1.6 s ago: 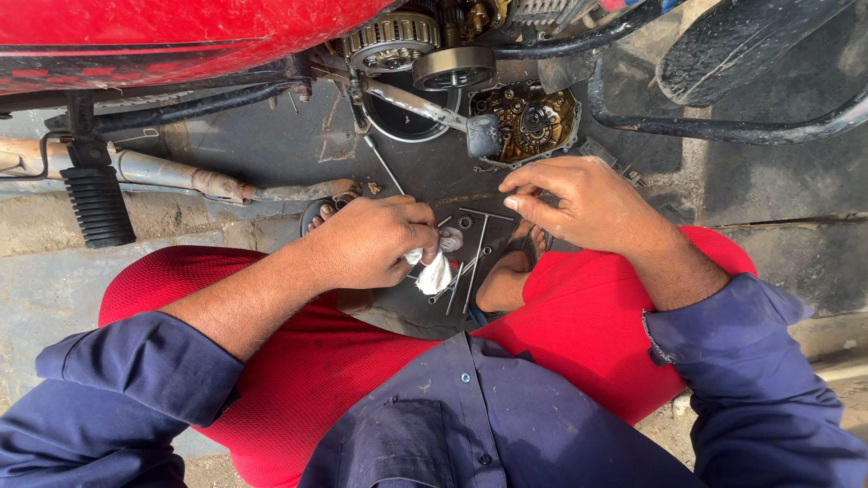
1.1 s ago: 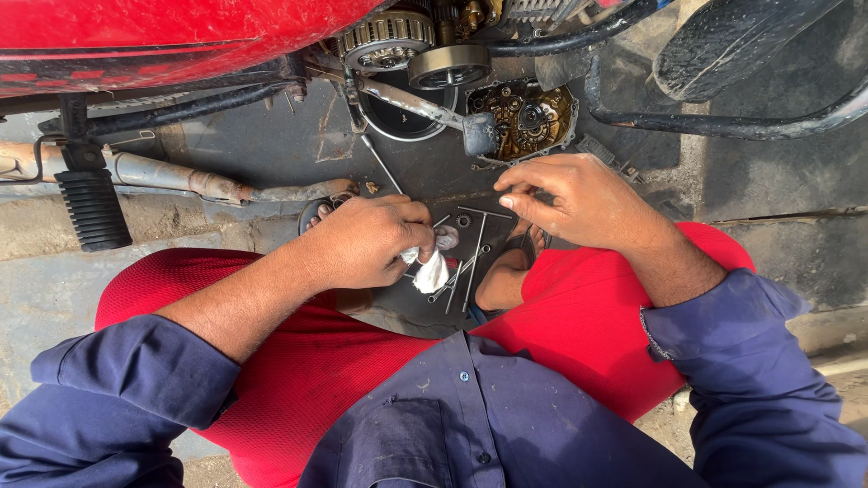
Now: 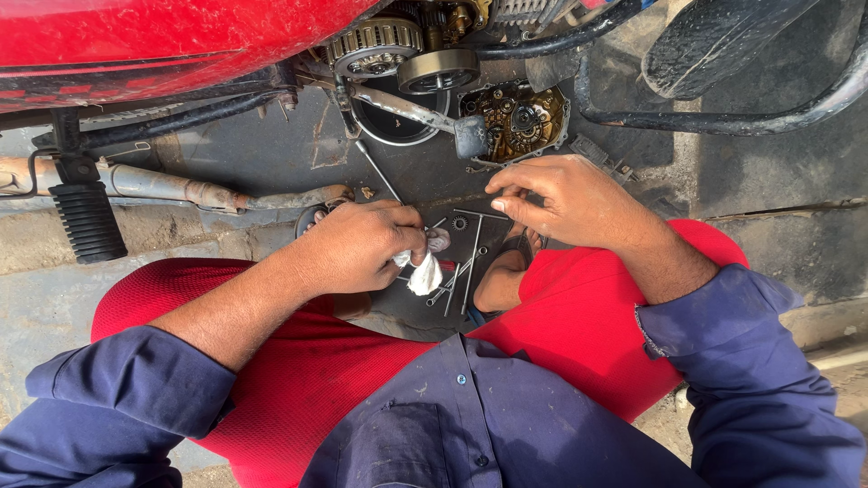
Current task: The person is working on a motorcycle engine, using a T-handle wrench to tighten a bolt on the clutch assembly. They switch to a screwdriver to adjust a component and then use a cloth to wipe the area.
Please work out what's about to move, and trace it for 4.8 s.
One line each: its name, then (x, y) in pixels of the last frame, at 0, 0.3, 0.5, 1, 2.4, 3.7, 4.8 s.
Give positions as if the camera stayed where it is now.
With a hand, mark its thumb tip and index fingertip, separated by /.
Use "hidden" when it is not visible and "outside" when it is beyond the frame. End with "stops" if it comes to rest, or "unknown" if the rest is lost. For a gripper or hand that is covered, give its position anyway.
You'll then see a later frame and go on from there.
white cloth rag: (425, 266) (425, 267) (426, 265) (452, 262) (434, 242) (430, 242) (425, 200)
left hand: (393, 267)/(415, 257) (393, 267)/(415, 257) (395, 265)/(416, 257) (413, 259)/(436, 253) (402, 243)/(427, 234) (392, 243)/(415, 234) (400, 237)/(417, 205)
right hand: (496, 206)/(494, 190) (497, 207)/(494, 192) (497, 194)/(493, 183) (489, 41)/(484, 41) outside/(481, 9) (482, 15)/(476, 21) (464, 120)/(470, 118)

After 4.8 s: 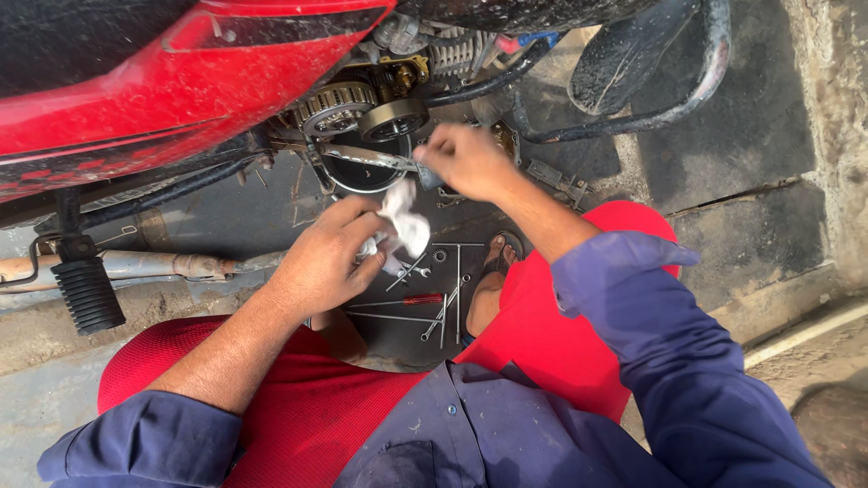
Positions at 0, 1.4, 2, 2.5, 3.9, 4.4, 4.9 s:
white cloth rag: (397, 225) (400, 225) (340, 212) (426, 203) (392, 273) (371, 290) (373, 294)
left hand: (380, 261)/(391, 230) (406, 242)/(374, 222) (359, 225)/(346, 214) (428, 254)/(395, 157) (378, 282)/(407, 265) (365, 299)/(395, 276) (364, 303)/(399, 278)
right hand: (422, 156)/(427, 154) (453, 392)/(443, 375) (527, 287)/(543, 274) (415, 288)/(391, 256) (414, 149)/(406, 150) (388, 166)/(386, 129) (400, 163)/(390, 127)

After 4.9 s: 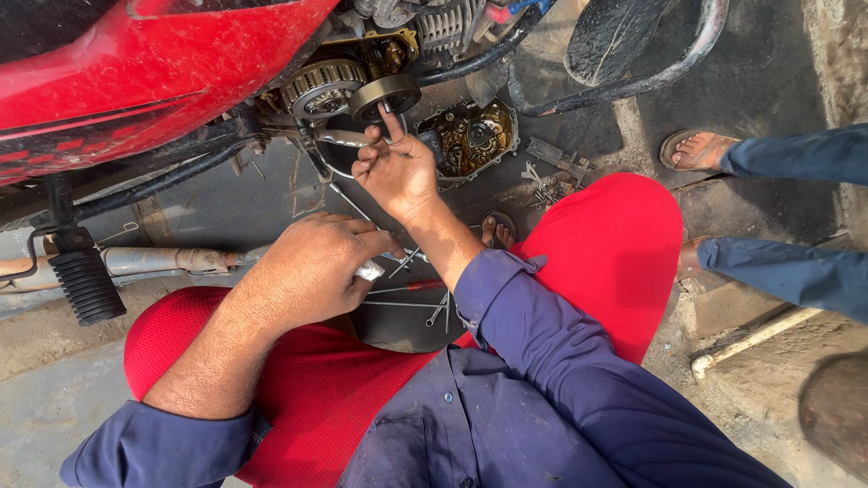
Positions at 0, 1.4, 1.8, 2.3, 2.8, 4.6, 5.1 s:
white cloth rag: (369, 271) (320, 198) (306, 219) (323, 207) (378, 190) (323, 241) (331, 245)
left hand: (360, 281)/(395, 254) (329, 223)/(326, 168) (322, 238)/(318, 199) (346, 223)/(342, 188) (373, 230)/(366, 177) (321, 247)/(331, 208) (338, 254)/(346, 217)
right hand: (394, 141)/(382, 104) (328, 184)/(296, 189) (394, 142)/(377, 109) (434, 119)/(378, 100) (376, 211)/(302, 216) unknown

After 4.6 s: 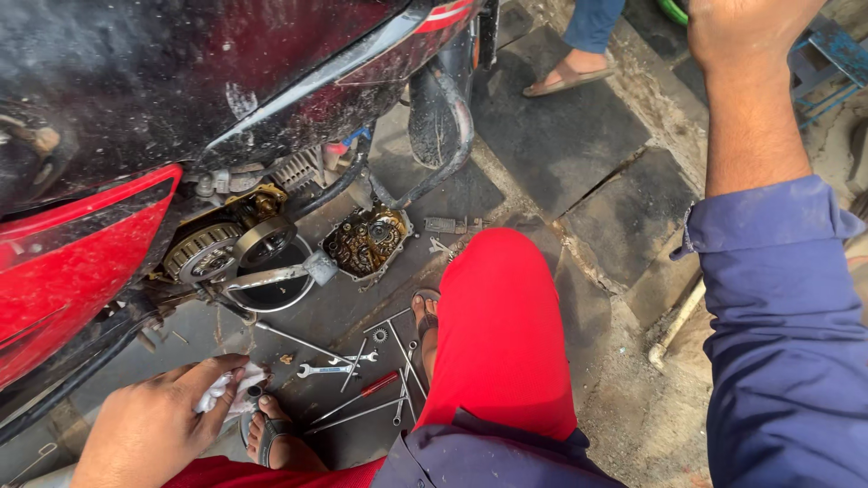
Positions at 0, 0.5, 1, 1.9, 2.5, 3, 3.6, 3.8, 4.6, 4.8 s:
white cloth rag: (233, 389) (239, 390) (240, 391) (245, 381) (237, 386) (234, 383) (184, 337) (192, 366) (225, 386) (226, 386)
left hand: (232, 395)/(234, 355) (248, 396)/(248, 358) (249, 388)/(246, 365) (257, 383)/(255, 323) (246, 389)/(246, 320) (246, 388)/(243, 330) (194, 347)/(182, 332) (205, 351)/(191, 358) (238, 371)/(223, 379) (237, 371)/(221, 380)

